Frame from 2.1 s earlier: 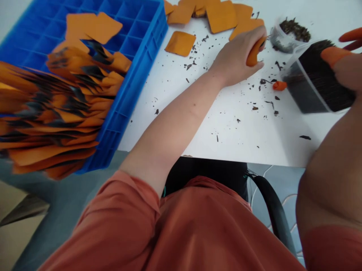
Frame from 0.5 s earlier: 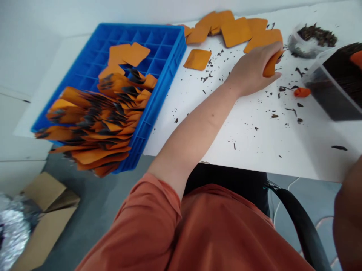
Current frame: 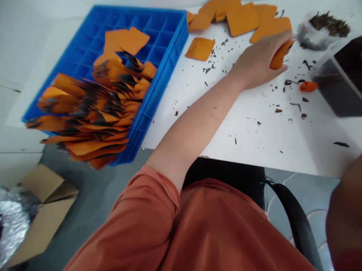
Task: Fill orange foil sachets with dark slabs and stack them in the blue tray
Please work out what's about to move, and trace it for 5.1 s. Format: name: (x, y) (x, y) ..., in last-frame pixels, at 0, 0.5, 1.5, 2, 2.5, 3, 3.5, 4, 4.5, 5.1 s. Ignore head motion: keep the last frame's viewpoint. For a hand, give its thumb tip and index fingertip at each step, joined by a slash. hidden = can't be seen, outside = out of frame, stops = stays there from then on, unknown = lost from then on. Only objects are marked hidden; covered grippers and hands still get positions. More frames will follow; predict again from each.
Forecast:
orange foil sachet: (281, 54) (278, 54) (277, 49) (274, 47) (272, 46) (273, 46) (278, 48) (278, 55) (275, 54) (279, 61)
left hand: (284, 62)/(280, 61) (278, 66)/(280, 59) (274, 74)/(276, 50) (263, 72)/(273, 48) (264, 72)/(271, 48) (265, 72)/(271, 48) (266, 70)/(273, 47) (268, 77)/(277, 53) (264, 77)/(272, 51) (267, 83)/(277, 56)

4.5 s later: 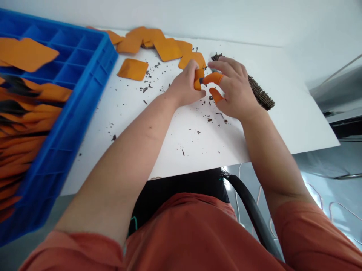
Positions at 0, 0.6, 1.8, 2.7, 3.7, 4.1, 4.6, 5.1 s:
orange foil sachet: (199, 79) (202, 84) (202, 76) (206, 85) (206, 84) (205, 82) (201, 82) (196, 72)
left hand: (197, 95)/(196, 77) (200, 100)/(200, 81) (206, 88)/(203, 80) (210, 95)/(205, 90) (216, 95)/(199, 91) (215, 94)/(196, 90) (208, 85)/(206, 85) (208, 71)/(209, 74)
right hand: (211, 92)/(200, 86) (209, 98)/(197, 95) (229, 70)/(214, 73) (199, 97)/(202, 102) (232, 69)/(209, 91) (237, 64)/(231, 70) (209, 96)/(209, 83) (208, 101)/(205, 66)

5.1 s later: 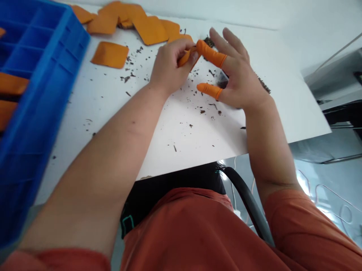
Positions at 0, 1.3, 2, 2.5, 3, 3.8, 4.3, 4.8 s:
orange foil sachet: (186, 57) (195, 56) (191, 53) (191, 58) (195, 59) (193, 60) (195, 72) (203, 74)
left hand: (199, 55)/(200, 60) (207, 78)/(207, 66) (192, 76)/(193, 60) (191, 77)/(192, 62) (194, 75)/(195, 64) (187, 76)/(196, 62) (192, 82)/(197, 68) (196, 82)/(205, 73)
right hand: (200, 91)/(195, 49) (196, 107)/(192, 58) (198, 96)/(194, 59) (198, 93)/(192, 53) (200, 93)/(195, 59) (204, 85)/(196, 65) (201, 93)/(194, 85) (198, 90)/(195, 78)

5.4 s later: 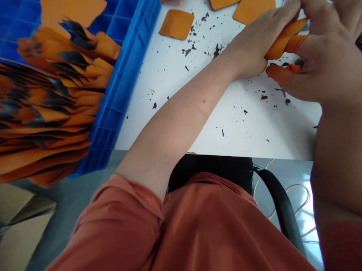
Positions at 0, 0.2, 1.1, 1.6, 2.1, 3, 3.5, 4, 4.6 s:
orange foil sachet: (283, 39) (286, 32) (278, 34) (274, 33) (271, 35) (253, 37) (253, 35) (257, 34) (257, 35)
left hand: (261, 52)/(291, 24) (274, 43)/(289, 32) (274, 44)/(271, 35) (275, 54)/(268, 40) (273, 54)/(271, 41) (259, 52)/(256, 40) (258, 50)/(256, 39) (261, 50)/(260, 38) (261, 51)/(259, 40)
right hand: (259, 84)/(264, 65) (259, 82)/(264, 54) (279, 47)/(267, 64) (349, 5)/(328, 18) (338, 43)/(343, 23) (344, 28)/(337, 35) (347, 33)/(350, 30) (346, 39)/(346, 33) (351, 35)/(347, 34)

